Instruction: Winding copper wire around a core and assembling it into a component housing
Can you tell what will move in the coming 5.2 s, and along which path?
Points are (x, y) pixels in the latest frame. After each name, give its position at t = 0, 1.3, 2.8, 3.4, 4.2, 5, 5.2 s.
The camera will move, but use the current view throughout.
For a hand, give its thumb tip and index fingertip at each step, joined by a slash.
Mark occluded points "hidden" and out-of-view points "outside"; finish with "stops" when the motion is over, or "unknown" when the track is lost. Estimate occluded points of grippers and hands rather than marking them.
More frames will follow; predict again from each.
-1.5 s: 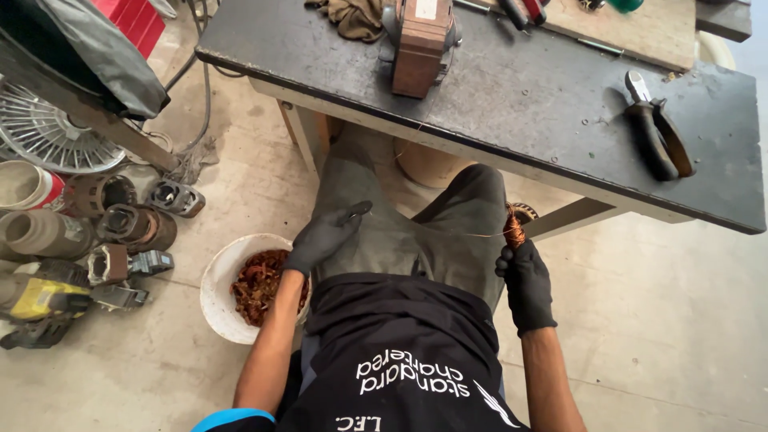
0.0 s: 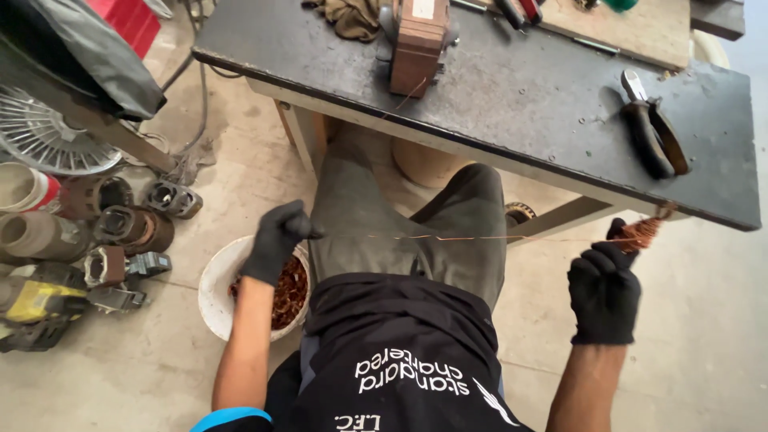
wound copper wire bundle: (640, 234) (453, 263) (462, 265) (458, 260) (457, 281) (453, 274) (455, 265)
left hand: (299, 206)/(293, 226) (447, 271)/(459, 248) (475, 305)/(487, 272) (468, 284)/(471, 255) (468, 308)/(469, 286) (443, 266)/(443, 256) (468, 291)/(461, 269)
right hand: (613, 258)/(616, 229) (482, 293)/(470, 294) (461, 303)/(469, 275) (477, 291)/(471, 291) (469, 302)/(464, 309) (480, 286)/(477, 319) (456, 295)/(449, 272)

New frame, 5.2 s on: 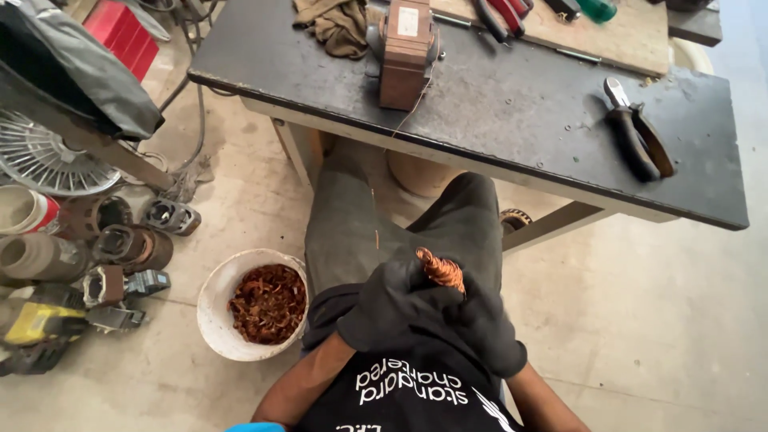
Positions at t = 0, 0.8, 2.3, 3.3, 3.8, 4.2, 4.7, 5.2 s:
wound copper wire bundle: (444, 271) (444, 271) (477, 192) (503, 70) (495, 4) (464, 3) outside outside
left hand: (457, 296)/(450, 275) (455, 319)/(467, 267) (481, 186)/(487, 150) outside outside outside outside outside
right hand: (447, 301)/(439, 279) (450, 310)/(452, 314) (480, 222)/(497, 221) (510, 135)/(500, 126) (514, 71)/(501, 88) (491, 60)/(488, 76) (461, 13)/(474, 41) outside/(471, 46)

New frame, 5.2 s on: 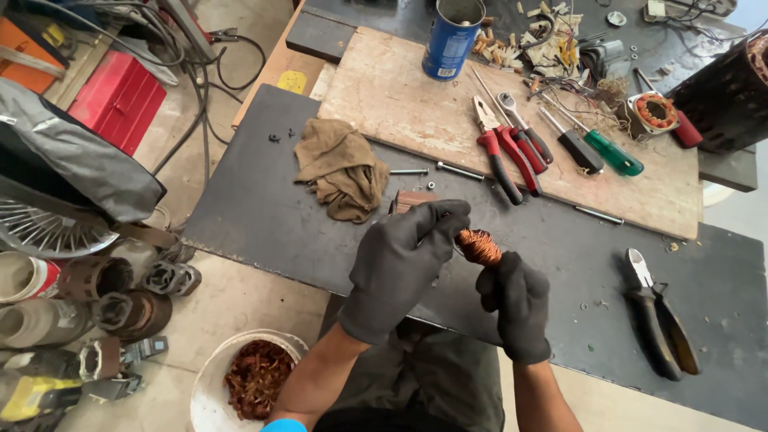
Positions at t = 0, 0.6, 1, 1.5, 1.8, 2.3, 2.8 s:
wound copper wire bundle: (480, 247) (477, 256) (474, 252) (480, 258) (486, 264) (504, 267) (508, 209)
left hand: (460, 222)/(464, 205) (460, 232)/(438, 242) (457, 227)/(429, 245) (467, 237)/(432, 251) (472, 254)/(462, 257) (329, 209)/(344, 221) (340, 217)/(352, 207)
right hand: (511, 253)/(489, 296) (508, 266)/(479, 294) (503, 260)/(481, 277) (507, 267)/(495, 253) (474, 258)/(485, 232) (483, 255)/(478, 248) (485, 214)/(490, 219)

